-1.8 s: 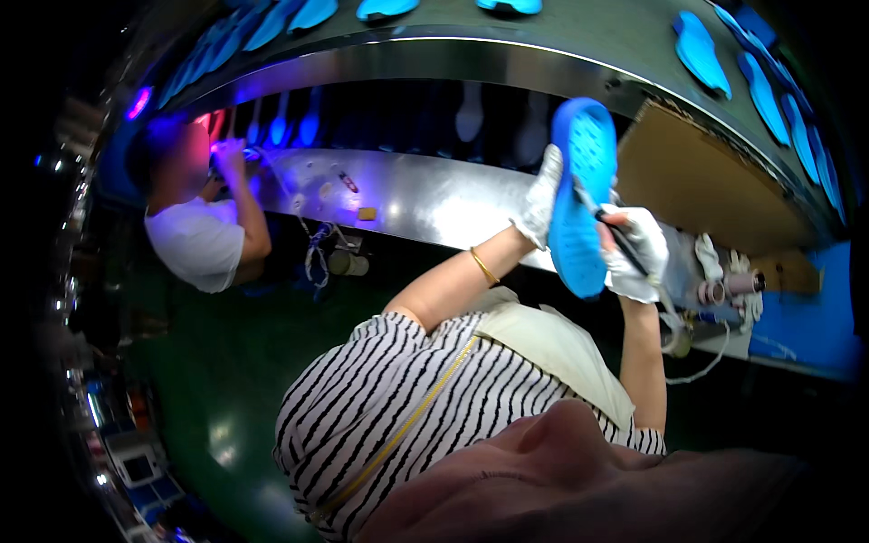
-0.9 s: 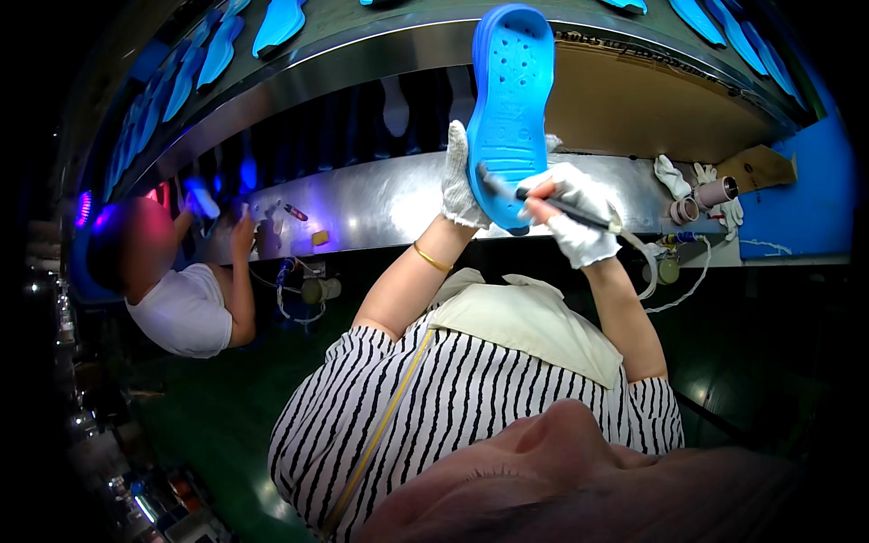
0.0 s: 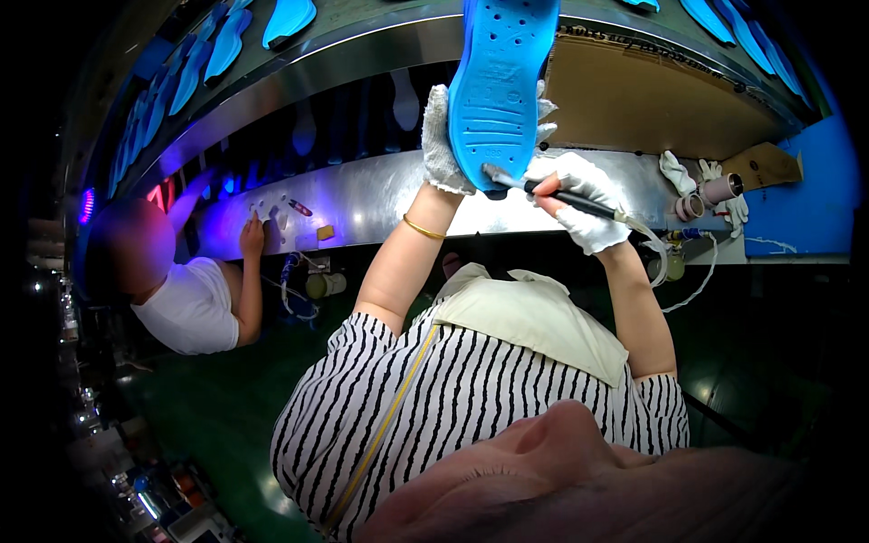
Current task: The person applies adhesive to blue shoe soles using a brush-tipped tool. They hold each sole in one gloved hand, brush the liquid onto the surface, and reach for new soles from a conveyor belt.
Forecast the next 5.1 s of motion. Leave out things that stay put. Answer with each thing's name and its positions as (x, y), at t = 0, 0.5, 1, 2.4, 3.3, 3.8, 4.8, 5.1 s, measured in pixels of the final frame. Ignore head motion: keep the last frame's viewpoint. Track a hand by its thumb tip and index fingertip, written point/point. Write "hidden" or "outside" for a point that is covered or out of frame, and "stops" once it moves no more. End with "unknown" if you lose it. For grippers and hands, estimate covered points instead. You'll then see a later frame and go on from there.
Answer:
black-handled glue brush with hose: (568, 198) (564, 203) (587, 188) (587, 182) (622, 201) (677, 198) (642, 194) (639, 186)
blue shoe sole: (500, 81) (545, 97) (559, 145) (555, 125) (553, 131) (561, 49) outside outside
blue shoe sole: outside outside outside outside outside outside outside (380, 83)
left hand: (428, 87)/(515, 72) (484, 74)/(539, 89) (537, 104)/(548, 126) (504, 113)/(560, 118) (509, 116)/(560, 125) (506, 19)/(593, 38) outside outside
right hand: (539, 206)/(540, 196) (537, 203)/(540, 195) (555, 208)/(556, 198) (556, 162)/(563, 163) (589, 198)/(601, 192) (652, 183)/(662, 182) (616, 187)/(627, 179) (610, 178)/(622, 173)

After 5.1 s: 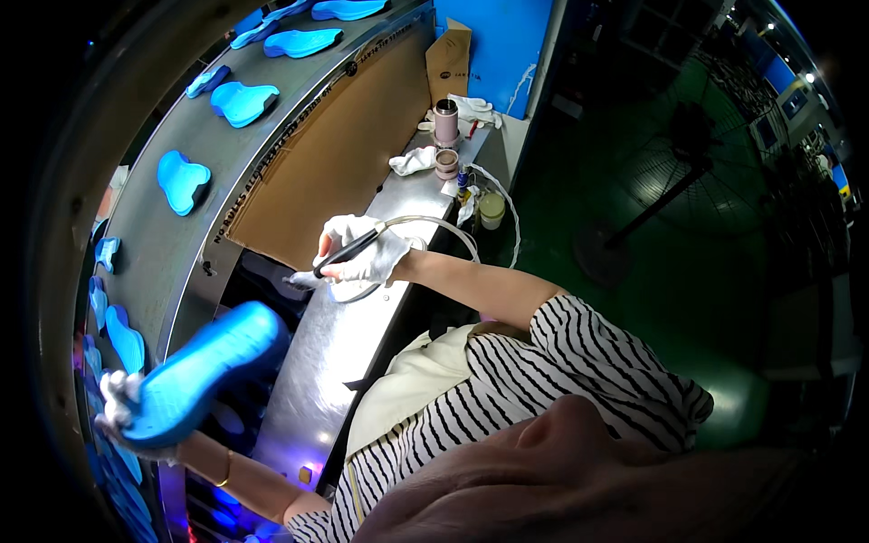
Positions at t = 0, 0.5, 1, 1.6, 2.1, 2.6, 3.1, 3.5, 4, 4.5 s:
black-handled glue brush with hose: (346, 251) (315, 282) (288, 320) (337, 329) (331, 348) (325, 328) (331, 337) (326, 336) (326, 321) (322, 297)
blue shoe sole: (201, 373) (286, 384) (271, 382) (277, 385) (232, 373) (199, 389) (204, 379) (243, 361) (243, 357) (275, 375)
left hand: (104, 415)/(114, 398) (232, 367)/(260, 314) (232, 368)/(258, 310) (249, 377)/(284, 327) (227, 394)/(252, 314) (210, 421)/(209, 325) (218, 370)/(252, 289) (237, 304)/(262, 287) (227, 311)/(259, 299) (255, 357)/(280, 327)
right hand: (325, 277)/(330, 261) (301, 303)/(298, 290) (275, 338)/(268, 327) (328, 355)/(321, 344) (322, 365)/(318, 360) (317, 354)/(311, 346) (332, 357)/(328, 356) (330, 358)/(324, 359) (328, 339)/(324, 341) (308, 315)/(307, 302)

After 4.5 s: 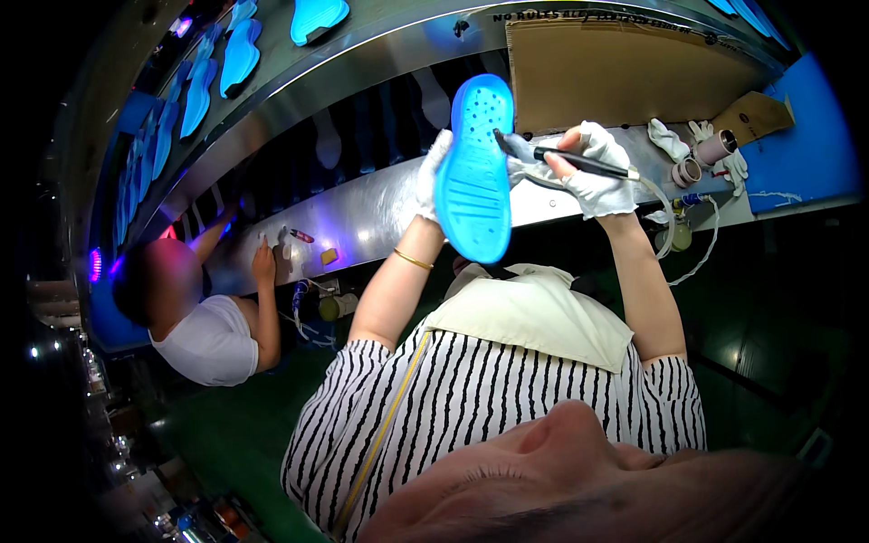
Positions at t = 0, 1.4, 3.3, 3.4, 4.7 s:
black-handled glue brush with hose: (577, 162) (570, 182) (554, 190) (553, 192) (542, 220)
blue shoe sole: (477, 170) (499, 125) (539, 155) (541, 157) (519, 139)
left hand: (442, 132)/(491, 135) (431, 127)/(515, 101) (504, 105)/(527, 123) (506, 106)/(527, 123) (458, 121)/(532, 117)
right hand: (548, 158)/(561, 150) (538, 178)/(542, 171) (531, 212)/(532, 204) (532, 212)/(532, 203) (518, 209)/(523, 204)

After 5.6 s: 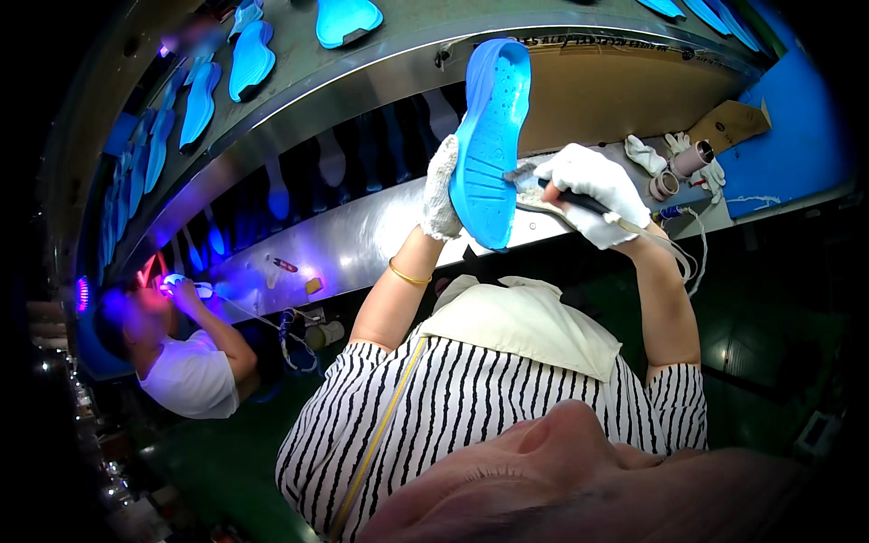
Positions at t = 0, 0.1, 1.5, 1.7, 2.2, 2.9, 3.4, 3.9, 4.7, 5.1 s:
black-handled glue brush with hose: (577, 198) (588, 157) (624, 197) (614, 201) (607, 178) (532, 157) (507, 220) (552, 218) (520, 244) (529, 231)
blue shoe sole: (490, 144) (493, 136) outside outside outside outside outside outside outside hidden
blue shoe sole: (348, 20) (348, 20) (348, 20) (340, 3) (286, 81) (469, 222) (465, 216) (469, 223) (399, 157) (395, 142)
left hand: (449, 137)/(488, 130) (453, 132)/(495, 128) outside (393, 22)/outside (194, 136)/(212, 121) (387, 165)/(459, 141) (390, 158)/(466, 136) (416, 186)/(478, 176) (332, 188)/(437, 114) (320, 192)/(434, 102)
right hand: (563, 193)/(557, 187) (566, 157)/(568, 152) (593, 191)/(608, 182) (582, 198)/(595, 188) (581, 173)/(591, 160) (489, 158)/(500, 150) (481, 217)/(488, 205) (523, 222)/(530, 214) (493, 249)/(495, 244) (500, 241)/(506, 228)

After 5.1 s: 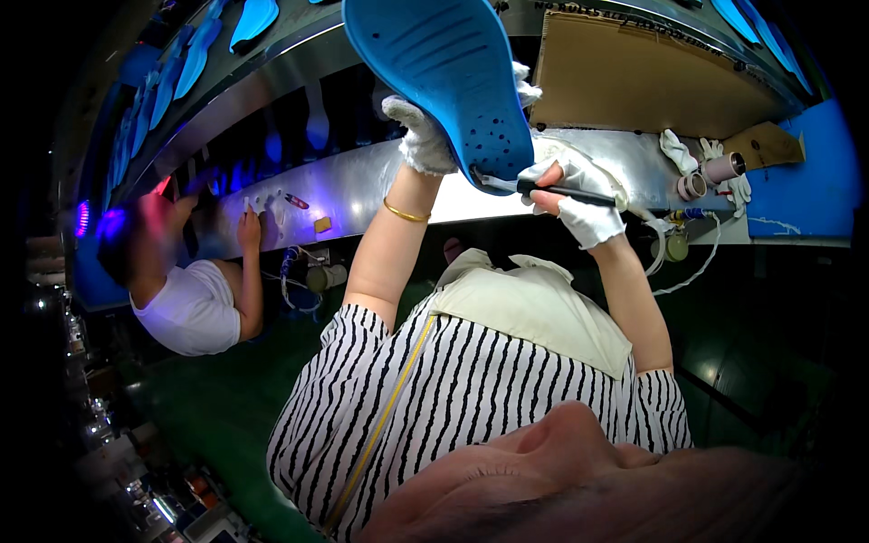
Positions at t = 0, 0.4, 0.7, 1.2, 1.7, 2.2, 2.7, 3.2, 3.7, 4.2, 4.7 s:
black-handled glue brush with hose: (565, 193) (560, 192) (570, 179) (572, 175) (605, 165) (603, 172) (556, 213) (604, 172) (560, 207) (577, 201) (577, 196)
blue shoe sole: (451, 79) (529, 90) (526, 111) (511, 110) (487, 139) (533, 166) (512, 135) (542, 118) (517, 78) (513, 73) (552, 79)
left hand: (364, 115)/(494, 50) (474, 85)/(549, 77) (521, 64)/(534, 77) (518, 61)/(523, 70) (452, 98)/(507, 107) (490, 114)/(542, 120) (460, 95)/(529, 96) (470, 110)/(550, 103) (444, 85)/(532, 67) (439, 65)/(538, 61) (482, 54)/(554, 71)
right hand: (535, 197)/(543, 185) (538, 203)/(540, 193) (537, 196)/(541, 187) (553, 185)/(555, 179) (575, 159)/(587, 147) (562, 162)/(571, 147) (536, 207)/(539, 196) (577, 166)/(579, 161) (535, 206)/(539, 196) (551, 205)/(552, 196) (553, 192)/(557, 187)

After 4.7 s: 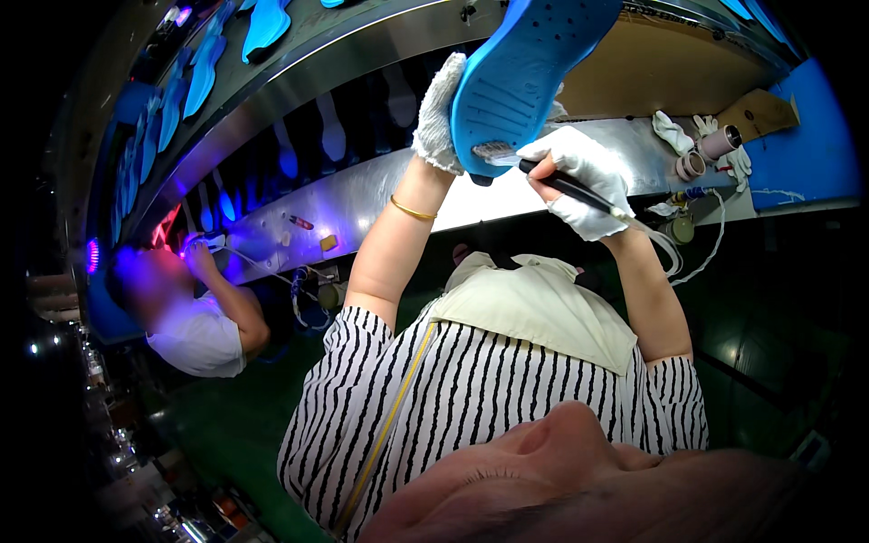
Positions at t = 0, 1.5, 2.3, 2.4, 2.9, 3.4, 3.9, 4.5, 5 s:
black-handled glue brush with hose: (563, 183) (567, 200) (542, 185) (554, 178) (611, 118) (576, 176) (647, 139) (654, 160) (628, 155)
blue shoe sole: (523, 71) (522, 71) (531, 91) (528, 91) (536, 105) (516, 85) outside outside outside
left hand: (451, 57)/(528, 64) (463, 65)/(539, 63) (479, 94)/(548, 91) (479, 93)/(547, 90) (479, 95)/(550, 95) (461, 76)/(531, 75) outside outside outside
right hand: (539, 182)/(542, 176) (531, 189)/(538, 183) (526, 166)/(533, 159) (531, 170)/(536, 168) (570, 97)/(577, 96) (557, 172)/(558, 163) (610, 129)/(616, 124) (617, 149)/(630, 139) (595, 150)/(604, 136)

